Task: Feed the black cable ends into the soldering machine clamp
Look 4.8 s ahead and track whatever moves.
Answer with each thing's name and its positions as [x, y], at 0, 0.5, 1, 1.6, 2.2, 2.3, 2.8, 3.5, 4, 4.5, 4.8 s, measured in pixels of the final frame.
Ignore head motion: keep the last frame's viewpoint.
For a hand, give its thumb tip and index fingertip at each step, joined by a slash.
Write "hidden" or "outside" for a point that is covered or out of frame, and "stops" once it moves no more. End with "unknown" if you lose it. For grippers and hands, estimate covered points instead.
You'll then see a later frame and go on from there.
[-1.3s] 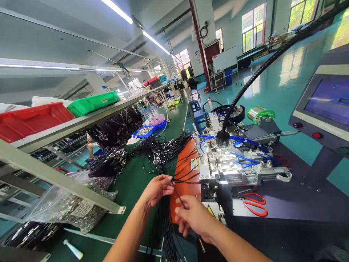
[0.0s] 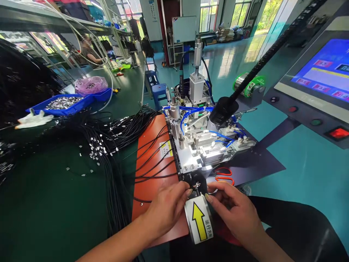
right hand: [209, 196]/[207, 188] [205, 196]/[199, 181] [206, 201]/[199, 183] [205, 200]/[199, 183] [199, 189]/[196, 192] [198, 189]/[195, 193] [198, 192]/[195, 194] [197, 193]/[198, 193] [195, 188]/[197, 192] [203, 188]/[200, 184] [200, 183]/[202, 190]

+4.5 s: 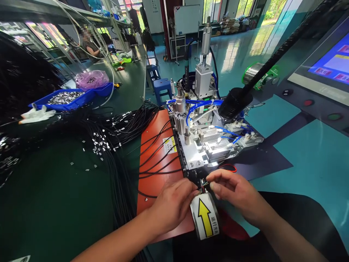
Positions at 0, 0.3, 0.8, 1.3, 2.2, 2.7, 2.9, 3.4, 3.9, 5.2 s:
left hand: [195, 193]/[196, 198] [195, 192]/[195, 199] [195, 192]/[198, 188] [188, 188]/[195, 187] stops
right hand: [210, 185]/[206, 181] [207, 180]/[208, 187] [208, 177]/[210, 188] [207, 175]/[209, 186] [206, 175]/[208, 185] [206, 175]/[208, 185] [207, 176]/[209, 186] [206, 177]/[207, 186] [204, 186]/[207, 193] [206, 184]/[209, 193]

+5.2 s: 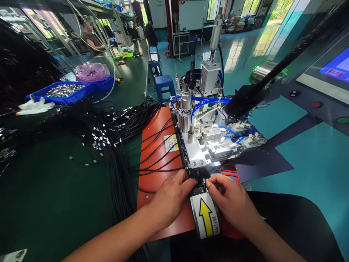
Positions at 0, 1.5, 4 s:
black cable: [148, 192] [148, 192] [140, 192]
left hand: [188, 188]/[197, 185] [190, 187]/[197, 185] [181, 198]/[189, 195]
right hand: [207, 183]/[210, 193] [211, 177]/[208, 182] outside

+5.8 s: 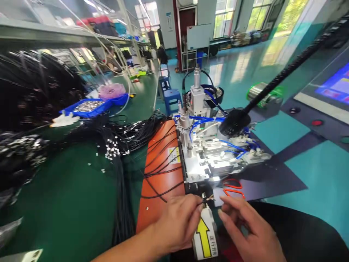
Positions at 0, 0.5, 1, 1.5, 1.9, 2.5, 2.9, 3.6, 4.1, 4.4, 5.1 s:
left hand: [198, 209]/[201, 210] [197, 206]/[202, 208] [197, 204]/[197, 213] [198, 203]/[197, 213] [197, 203]/[197, 214] [198, 203]/[196, 213] [198, 204]/[198, 211] [199, 205]/[200, 210] [199, 205]/[201, 211] [200, 205]/[202, 210] [193, 209]/[194, 217]
right hand: [224, 214]/[221, 201] [222, 214]/[218, 199] [220, 213]/[213, 197] [218, 219]/[212, 198] [218, 219]/[212, 197] [215, 205]/[211, 207] [211, 204]/[207, 207] [215, 201]/[214, 204] [212, 194]/[214, 205] [212, 195]/[215, 206] [207, 206]/[205, 203]

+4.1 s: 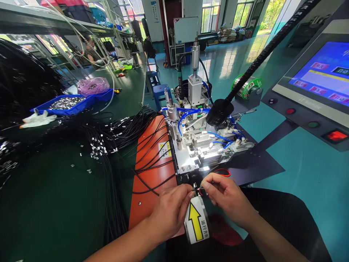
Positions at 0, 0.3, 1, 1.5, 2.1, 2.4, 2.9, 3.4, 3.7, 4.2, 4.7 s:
left hand: [191, 194]/[193, 199] [191, 194]/[193, 199] [185, 199]/[187, 205] [186, 198]/[189, 203] [187, 198]/[190, 202] [186, 198]/[189, 203] [187, 198]/[188, 203] [188, 199]/[188, 206] [189, 201]/[190, 205] [189, 200]/[190, 205] [183, 195]/[190, 189]
right hand: [203, 183]/[205, 193] [203, 183]/[205, 194] [198, 194]/[197, 192] [197, 194]/[196, 195] [197, 193]/[197, 195] [195, 193]/[195, 195] [194, 190]/[191, 192] [197, 189]/[194, 192] [204, 182]/[202, 188] [199, 186]/[203, 197] [200, 180]/[203, 192]

